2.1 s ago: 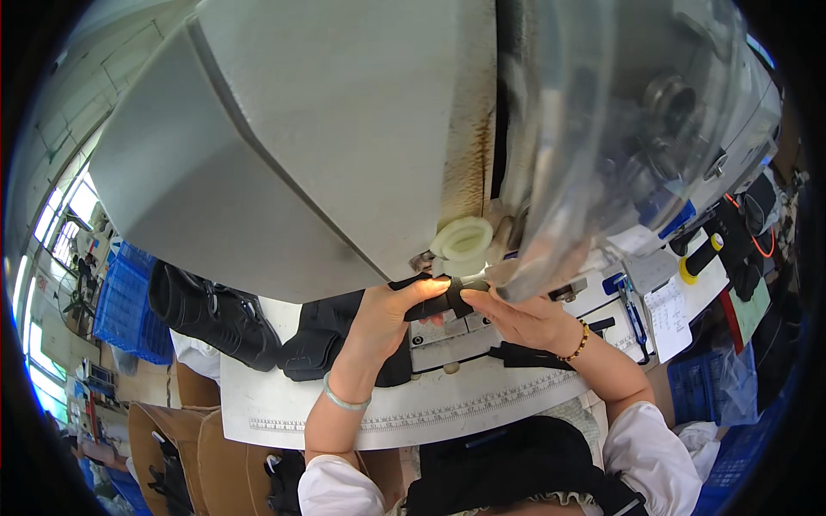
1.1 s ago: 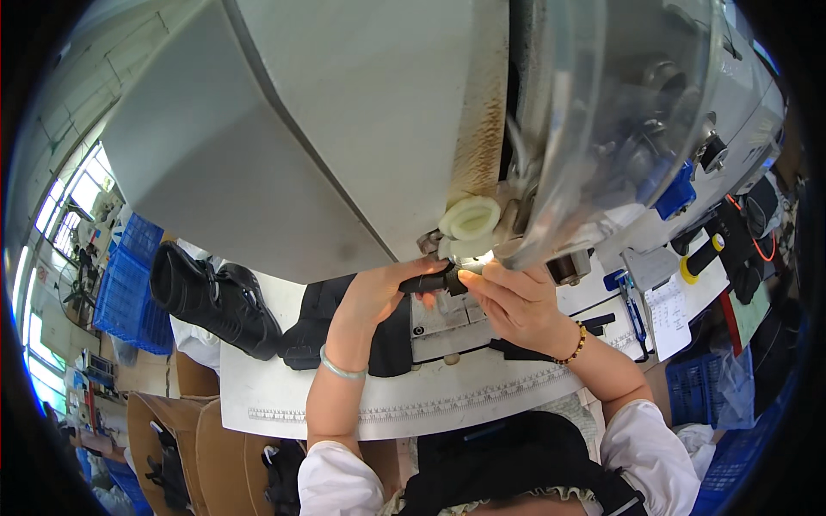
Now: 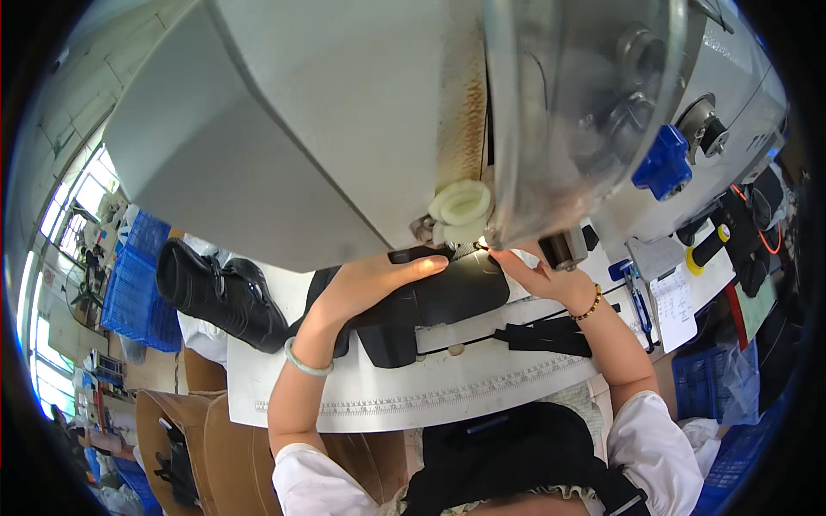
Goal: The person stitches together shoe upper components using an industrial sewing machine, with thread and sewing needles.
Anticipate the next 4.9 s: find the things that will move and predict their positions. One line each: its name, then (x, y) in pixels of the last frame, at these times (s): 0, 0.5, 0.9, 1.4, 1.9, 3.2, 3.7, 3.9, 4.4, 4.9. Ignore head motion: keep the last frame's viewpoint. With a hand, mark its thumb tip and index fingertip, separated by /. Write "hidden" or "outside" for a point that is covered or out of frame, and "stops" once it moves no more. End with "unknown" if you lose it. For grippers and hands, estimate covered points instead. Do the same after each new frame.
black shoe tongue panel with sewn strap: (419, 293) (420, 295) (418, 290) (423, 286) (422, 295) (472, 323) (470, 326) (471, 323) (468, 318) (471, 312)
left hand: (440, 264)/(426, 248) (434, 253)/(430, 238) (441, 252)/(430, 226) (435, 249)/(432, 226) (433, 252)/(434, 242) (453, 266)/(454, 258) (439, 259)/(446, 249) (440, 259)/(449, 251) (430, 257)/(448, 253) (444, 262)/(454, 260)
right hand: (500, 269)/(492, 247) (498, 273)/(496, 249) (499, 264)/(491, 245) (502, 260)/(497, 238) (496, 284)/(483, 270) (506, 295)/(483, 283) (507, 298)/(489, 292) stops

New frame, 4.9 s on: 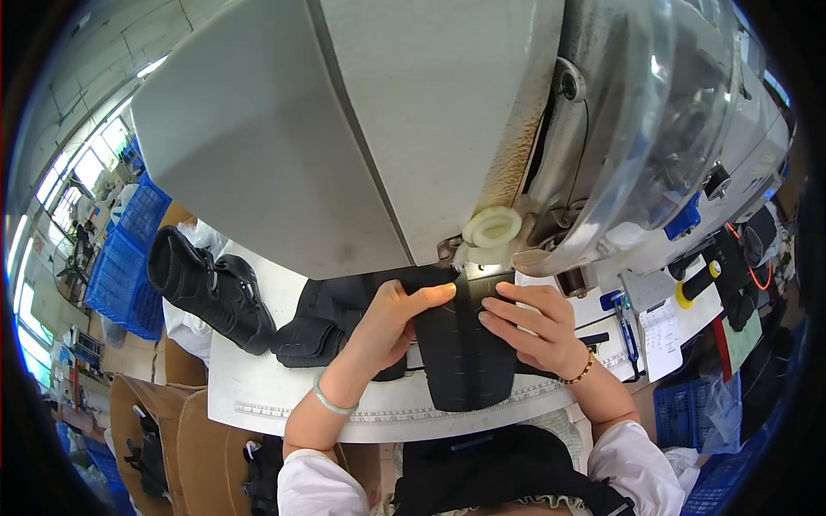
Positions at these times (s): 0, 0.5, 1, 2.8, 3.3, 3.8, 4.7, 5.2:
black shoe tongue panel with sewn strap: (465, 333) (467, 317) (463, 301) (437, 402) (437, 398) (437, 392) (424, 390) (362, 312)
left hand: (441, 282)/(450, 280) (446, 281)/(447, 260) (424, 285)/(430, 256) (432, 384)/(433, 376) (433, 393)/(421, 364) (426, 397)/(414, 356) (421, 376)/(409, 358) (349, 300)/(325, 293)
right hand: (499, 326)/(486, 315) (497, 321)/(484, 309) (496, 309)/(485, 296) (464, 370)/(448, 365) (462, 366)/(453, 354) (464, 359)/(455, 347) (443, 374)/(439, 364) (462, 379)/(454, 368)

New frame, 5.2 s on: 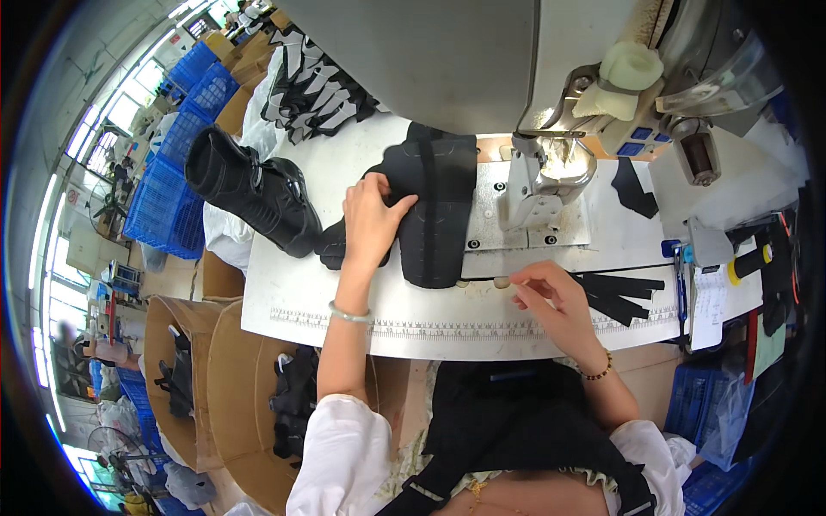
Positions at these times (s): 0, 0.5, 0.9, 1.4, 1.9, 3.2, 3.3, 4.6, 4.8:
black shoe tongue panel: (336, 235) (336, 235) (367, 220) (413, 229) (575, 227) (579, 226) (580, 227) (581, 225) (575, 220)
black webbing strip: hidden hidden hidden (623, 285) (623, 244) (552, 258) (552, 259) (559, 255) (560, 252)
left hand: (411, 197)/(384, 188) (370, 213)/(340, 206) (364, 215)/(324, 191) (360, 187)/(354, 193) (525, 186)/(525, 195) (540, 205)/(538, 199) stops
right hand: (522, 294)/(517, 281) (635, 286)/(636, 278) (631, 291)/(632, 284) (620, 286)/(623, 278) (636, 264)/(644, 256) (554, 289)/(555, 283) (555, 290)/(555, 283) (558, 267)/(559, 239) (556, 268)/(557, 240)

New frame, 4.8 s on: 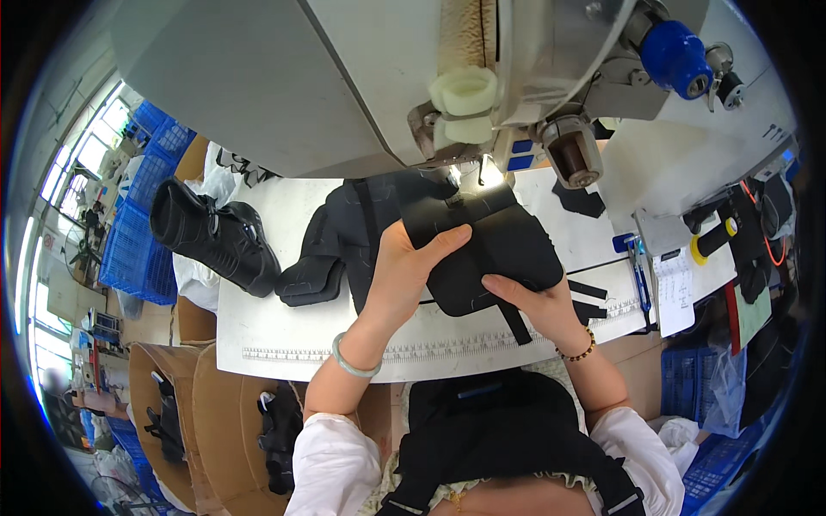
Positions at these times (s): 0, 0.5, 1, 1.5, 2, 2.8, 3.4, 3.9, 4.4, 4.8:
black shoe tongue panel: (479, 240) (478, 239) (472, 229) (474, 234) (471, 232) (468, 226) (465, 222) (472, 216) (459, 205) (459, 195)
black webbing strip: (489, 268) (487, 267) (480, 251) (479, 251) (477, 248) (474, 244) (473, 240) (472, 249) (467, 225) (464, 222)
left hand: (465, 229)/(463, 223) (459, 212)/(462, 216) (457, 194)/(458, 194) (459, 194)/(458, 194) (453, 196)/(451, 176) (455, 205)/(445, 195) (449, 205)/(445, 183) (443, 251)/(461, 225) (455, 243)/(457, 218) (455, 236)/(453, 220)
right hand: (488, 284)/(487, 256) (482, 272)/(481, 240) (475, 260)/(479, 231) (473, 271)/(473, 242) (471, 266)/(470, 243) (468, 251)/(472, 231) (468, 244)/(466, 219) (490, 297)/(492, 288) (480, 248)/(479, 228) (486, 233)/(476, 212)

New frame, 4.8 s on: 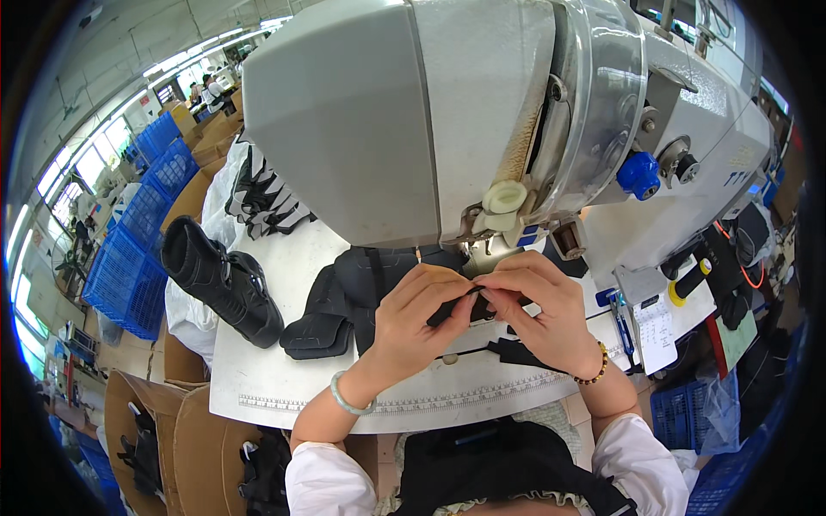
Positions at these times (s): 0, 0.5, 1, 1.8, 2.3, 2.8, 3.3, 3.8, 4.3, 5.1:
black shoe tongue panel: (471, 264) (468, 267) (476, 276) (473, 278) (474, 278) (474, 278) (475, 285) (471, 285) (471, 285) (457, 280)
left hand: (466, 298)/(467, 285) (467, 298)/(464, 287) (462, 307)/(473, 308) (468, 301)/(472, 304) (467, 299)/(474, 303) (468, 297)/(473, 300) (469, 301)/(473, 300) (465, 307)/(468, 303) (458, 276)/(454, 268) (445, 257)/(449, 255)
right hand: (493, 295)/(487, 278) (490, 293)/(483, 281) (499, 318)/(485, 325) (491, 325)/(491, 295) (489, 326)/(490, 298) (489, 327)/(489, 298) (491, 330)/(491, 302) (500, 315)/(488, 311) (488, 317)/(490, 313) (486, 306)/(483, 293)

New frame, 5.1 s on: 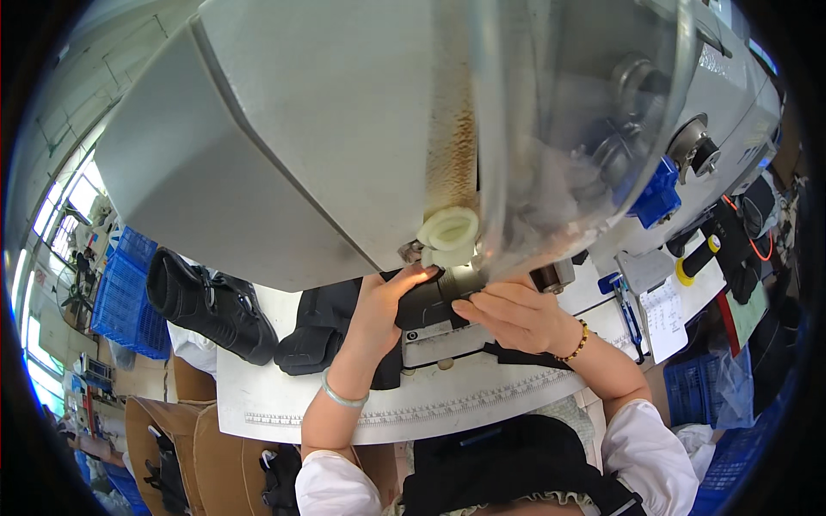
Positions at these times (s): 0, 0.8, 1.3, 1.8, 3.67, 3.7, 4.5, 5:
black shoe tongue panel: (439, 290) (433, 288) (428, 283) (420, 279) (395, 301) (396, 303) (402, 311) (404, 305)
black webbing strip: (450, 294) (450, 290) (452, 292) (451, 292) (411, 275) (411, 275) hidden hidden
left hand: (423, 266)/(429, 261) (432, 273)/(439, 281) (438, 280)/(441, 284) (435, 276)/(442, 284) (454, 339)/(458, 344) (477, 362)/(481, 375) (435, 277)/(419, 235) (437, 263)/(418, 221)
right hand: (474, 315)/(467, 303) (482, 303)/(453, 292) (479, 303)/(454, 292) (479, 296)/(453, 286) (481, 297)/(475, 271) (485, 290)/(479, 264) (498, 293)/(487, 275) (500, 278)/(489, 259)

